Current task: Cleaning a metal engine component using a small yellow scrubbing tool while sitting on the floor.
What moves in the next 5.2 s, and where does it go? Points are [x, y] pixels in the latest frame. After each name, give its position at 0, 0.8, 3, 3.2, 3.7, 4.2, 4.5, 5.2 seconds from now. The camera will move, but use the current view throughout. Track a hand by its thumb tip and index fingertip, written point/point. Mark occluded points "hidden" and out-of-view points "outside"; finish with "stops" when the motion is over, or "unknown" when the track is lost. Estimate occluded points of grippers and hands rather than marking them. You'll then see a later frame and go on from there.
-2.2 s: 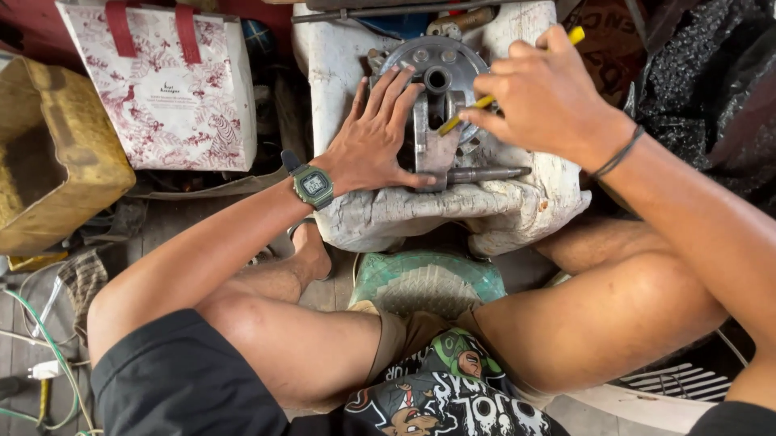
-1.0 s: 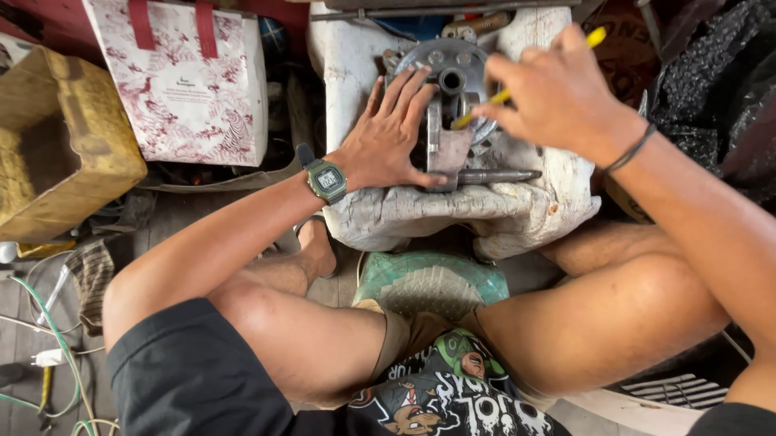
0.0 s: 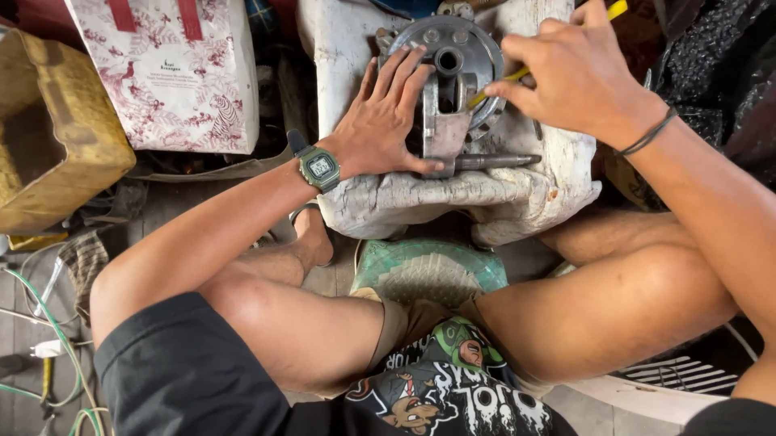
yellow scrubbing brush: [547, 56] [537, 57] [532, 61] [509, 98] [498, 123] [502, 135] [517, 124] [511, 141]
right hand: [483, 98]/[513, 80] [479, 100]/[505, 83] [477, 96]/[505, 78] [457, 124]/[489, 109] [465, 131]/[468, 116] [460, 139]/[479, 128] [469, 133]/[482, 130] [468, 145]/[486, 136]

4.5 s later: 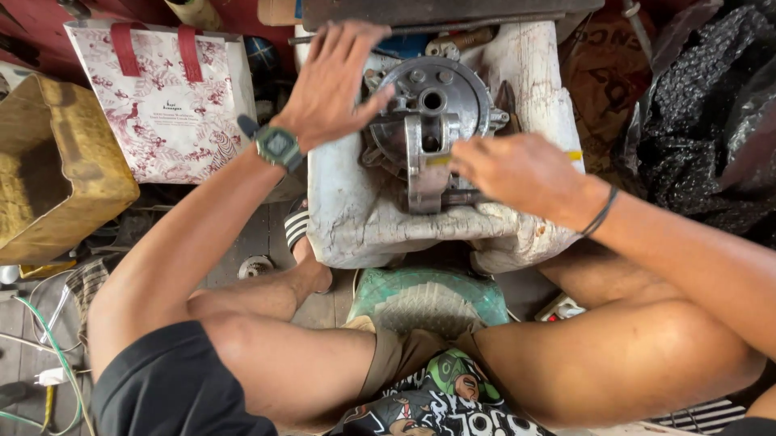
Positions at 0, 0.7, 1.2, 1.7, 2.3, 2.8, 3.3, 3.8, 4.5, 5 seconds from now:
yellow scrubbing brush: [504, 159] [499, 176] [495, 179] [494, 179] [505, 154] [497, 164] [494, 180] [494, 182] [493, 148] [475, 141]
left hand: [394, 80]/[383, 24] [421, 213]/[411, 104] [421, 211]/[412, 102] [419, 209]/[411, 101] [421, 208]/[411, 102] [421, 207]/[411, 102] [421, 207]/[411, 101] [420, 207]/[410, 98] [423, 205]/[411, 98] [429, 182]/[406, 84]
right hand: [458, 168]/[471, 165] [457, 180]/[474, 172] [454, 180]/[471, 175] [454, 175]/[468, 168] [457, 155]/[442, 150] [453, 171]/[470, 163] [452, 183]/[468, 179] [447, 177]/[466, 173] [440, 146]/[467, 143] [421, 142]/[454, 133]

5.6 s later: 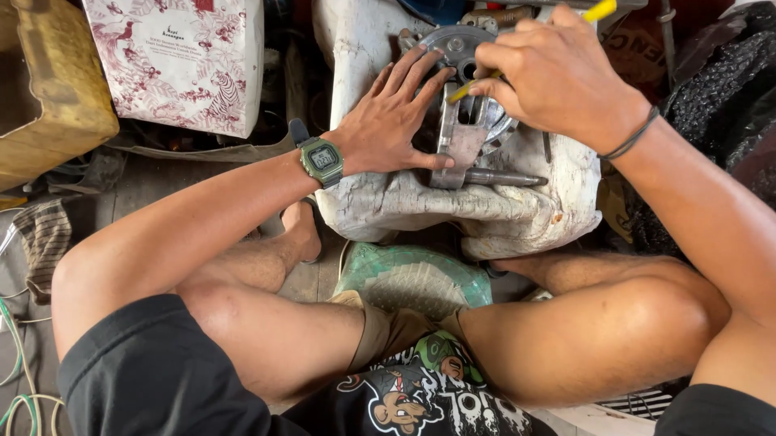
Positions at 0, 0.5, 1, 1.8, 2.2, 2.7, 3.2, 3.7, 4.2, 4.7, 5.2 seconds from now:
yellow scrubbing brush: [531, 52] [482, 41] [477, 52] [468, 51] [510, 22] [560, 48] [553, 76] [549, 74] [578, 51] [552, 40] [525, 60]
left hand: [452, 163]/[449, 65] [452, 160]/[447, 66] [454, 163]/[450, 65] [453, 160]/[447, 69] [455, 161]/[450, 64] [451, 159]/[448, 65] [449, 160]/[446, 70] [445, 168]/[442, 68] [443, 169]/[431, 63] [454, 177]/[424, 110] [454, 173]/[420, 130]
right hand: [460, 83]/[498, 82] [466, 80]/[482, 56] [453, 96]/[466, 69] [452, 88]/[463, 66] [480, 57]/[504, 33] [503, 87]/[534, 75] [502, 100]/[531, 88] [497, 106]/[520, 85] [510, 60]/[546, 71] [500, 42]/[519, 60] [477, 80]/[502, 79]

